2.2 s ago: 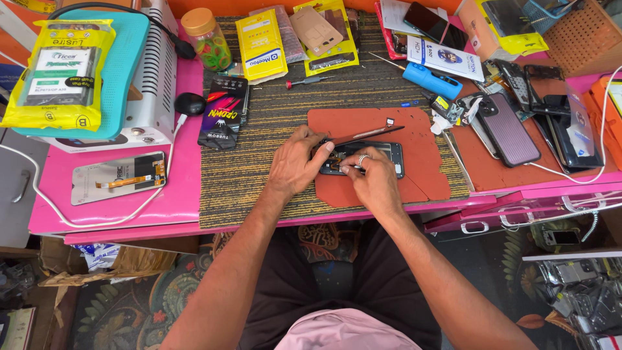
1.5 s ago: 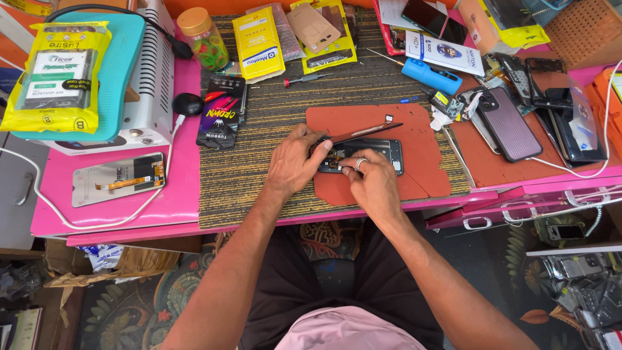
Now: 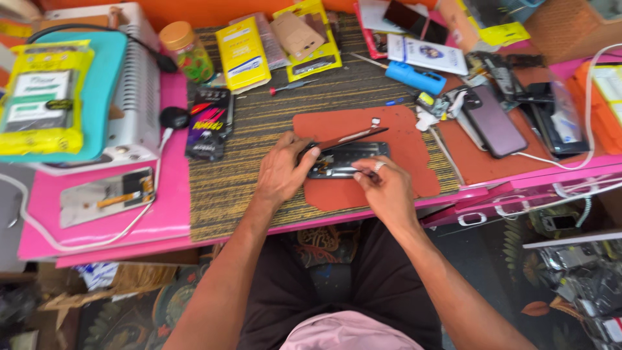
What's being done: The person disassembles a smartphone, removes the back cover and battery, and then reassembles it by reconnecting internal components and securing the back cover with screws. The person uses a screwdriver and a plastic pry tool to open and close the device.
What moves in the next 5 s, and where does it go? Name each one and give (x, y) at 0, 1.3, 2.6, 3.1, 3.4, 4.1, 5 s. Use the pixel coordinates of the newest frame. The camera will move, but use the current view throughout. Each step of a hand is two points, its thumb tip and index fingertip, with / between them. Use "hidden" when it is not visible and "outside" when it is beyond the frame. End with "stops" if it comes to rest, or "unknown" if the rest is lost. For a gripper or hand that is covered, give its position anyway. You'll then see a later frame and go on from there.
red-capped precision screwdriver: (291, 87) (291, 87) (274, 73) (293, 58) (282, 69) (282, 68) (366, 115)
left hand: (315, 151)/(309, 142) (325, 155)/(311, 135) (321, 153)/(306, 134) (322, 157)/(306, 138) (325, 156)/(308, 138) (325, 156)/(309, 138) (334, 163)/(318, 129)
right hand: (356, 175)/(354, 164) (367, 106)/(367, 93) (273, 79)/(260, 48) (291, 67)/(292, 38) (281, 76)/(284, 54) (280, 78)/(283, 50) (371, 109)/(390, 85)

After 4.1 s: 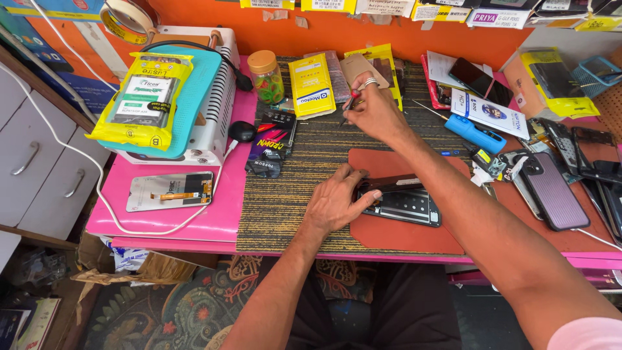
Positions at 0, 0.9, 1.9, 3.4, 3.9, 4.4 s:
black smartphone: (401, 205) (412, 210) (415, 210) (409, 208) (396, 202) (395, 203)
dark phone back cover: (397, 183) (407, 193) (412, 193) (403, 191) (391, 189) (394, 188)
red-capped precision screwdriver: (350, 103) (428, 164) (435, 174) (443, 177) (418, 197) (415, 197)
left hand: (379, 195)/(363, 173) (387, 204)/(378, 168) (405, 199)/(393, 193) (381, 218)/(388, 162) (373, 210)/(377, 157) (376, 213)/(379, 162)
right hand: (347, 112)/(356, 88) (433, 159)/(456, 140) (435, 178)/(462, 151) (431, 184)/(464, 154) (406, 205)/(428, 180) (402, 206)/(423, 183)

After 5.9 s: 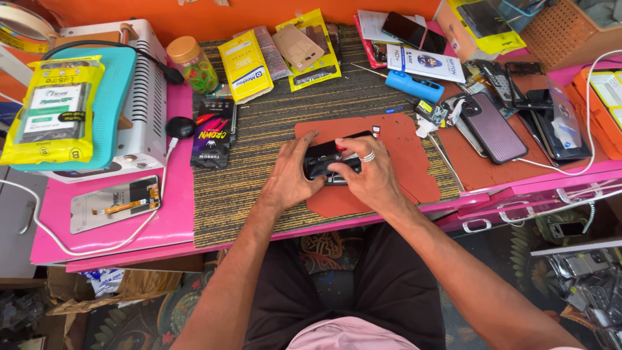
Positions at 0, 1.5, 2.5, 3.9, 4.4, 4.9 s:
black smartphone: (337, 169) (338, 172) (345, 174) (350, 171) (338, 168) (335, 114)
dark phone back cover: (332, 154) (325, 163) (345, 172) (350, 169) (338, 166) hidden
red-capped precision screwdriver: (342, 156) (338, 166) (424, 143) stops
left hand: (322, 181)/(313, 132) (321, 182)/(309, 132) (324, 191)/(312, 128) (318, 190)/(325, 146) (327, 177)/(311, 149) (335, 108)/(331, 90)
right hand: (332, 168)/(340, 140) (334, 170)/(341, 141) (366, 194)/(353, 153) (360, 183)/(348, 160) (351, 183)/(365, 164) (347, 114)/(335, 120)

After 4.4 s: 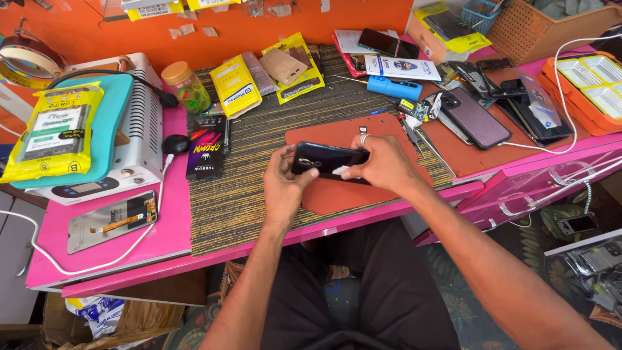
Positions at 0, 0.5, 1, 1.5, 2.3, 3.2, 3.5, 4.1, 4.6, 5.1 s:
black smartphone: (328, 162) (321, 112) (329, 105) (321, 108) (325, 111) (329, 107) (327, 109) (326, 110) (328, 112) (332, 109)
left hand: (318, 173)/(300, 147) (319, 102)/(314, 89) (341, 91)/(324, 99) (324, 94)/(311, 88) (302, 97)/(311, 86) (296, 109)/(315, 115) (300, 111)/(308, 131) (303, 115)/(307, 133) (304, 117)/(309, 135) (319, 134)/(312, 105)
right hand: (343, 176)/(355, 156) (333, 114)/(322, 121) (357, 94)/(320, 110) (344, 102)/(315, 108) (352, 98)/(311, 110) (357, 96)/(317, 109) (355, 97)/(315, 111) (354, 97)/(314, 111) (353, 100)/(314, 114) (360, 98)/(322, 106)

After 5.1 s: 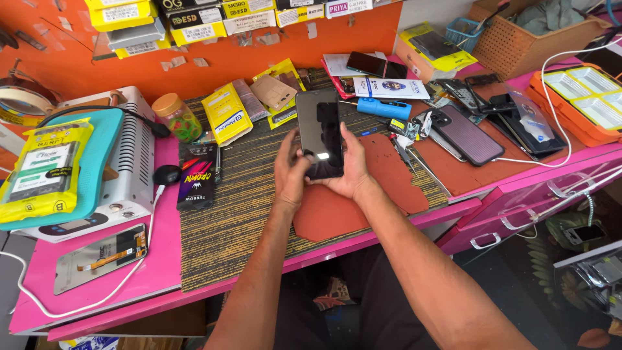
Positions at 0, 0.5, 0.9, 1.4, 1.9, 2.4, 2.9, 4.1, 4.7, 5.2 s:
black smartphone: (320, 134) (324, 130) (325, 129) (324, 130) (319, 135) (319, 135) (313, 141) (282, 124) (303, 136) (304, 140)
left hand: (308, 159)/(300, 131) (333, 177)/(304, 118) (332, 176)/(301, 117) (332, 178)/(304, 119) (304, 144)/(309, 159) (300, 144)/(309, 157) (318, 136)/(314, 126) (285, 118)/(274, 110) (310, 143)/(307, 115) (311, 143)/(306, 126)
right hand: (346, 122)/(309, 132) (349, 120)/(316, 127) (350, 121)/(316, 126) (348, 121)/(314, 128) (345, 122)/(310, 138) (346, 122)/(310, 136) (343, 124)/(305, 139) (312, 149)/(308, 137) (323, 137)/(322, 123) (328, 124)/(329, 114)

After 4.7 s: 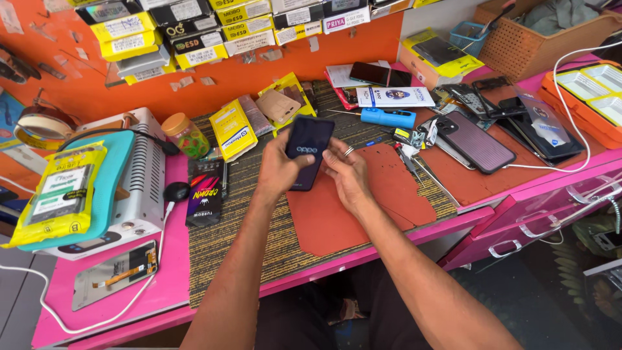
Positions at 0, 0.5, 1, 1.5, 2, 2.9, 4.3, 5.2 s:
black smartphone: (306, 153) (307, 157) (306, 165) (305, 175) stops
long metal tweezers: (435, 182) (435, 182) (435, 182) (435, 182) (433, 166) (428, 136) (356, 126) (355, 126)
left hand: (314, 160)/(309, 132) (314, 160)/(309, 143) (319, 171)/(318, 150) (326, 178)/(328, 164) (327, 182)/(328, 174) (326, 182)/(328, 170) (326, 182)/(330, 167) (325, 182)/(329, 165)
right hand: (326, 153)/(325, 138) (331, 140)/(331, 130) (365, 159)/(363, 152) (359, 172)/(360, 159) (392, 163)/(396, 145) (431, 127)/(425, 110) (342, 148)/(345, 136) (342, 148)/(345, 136)

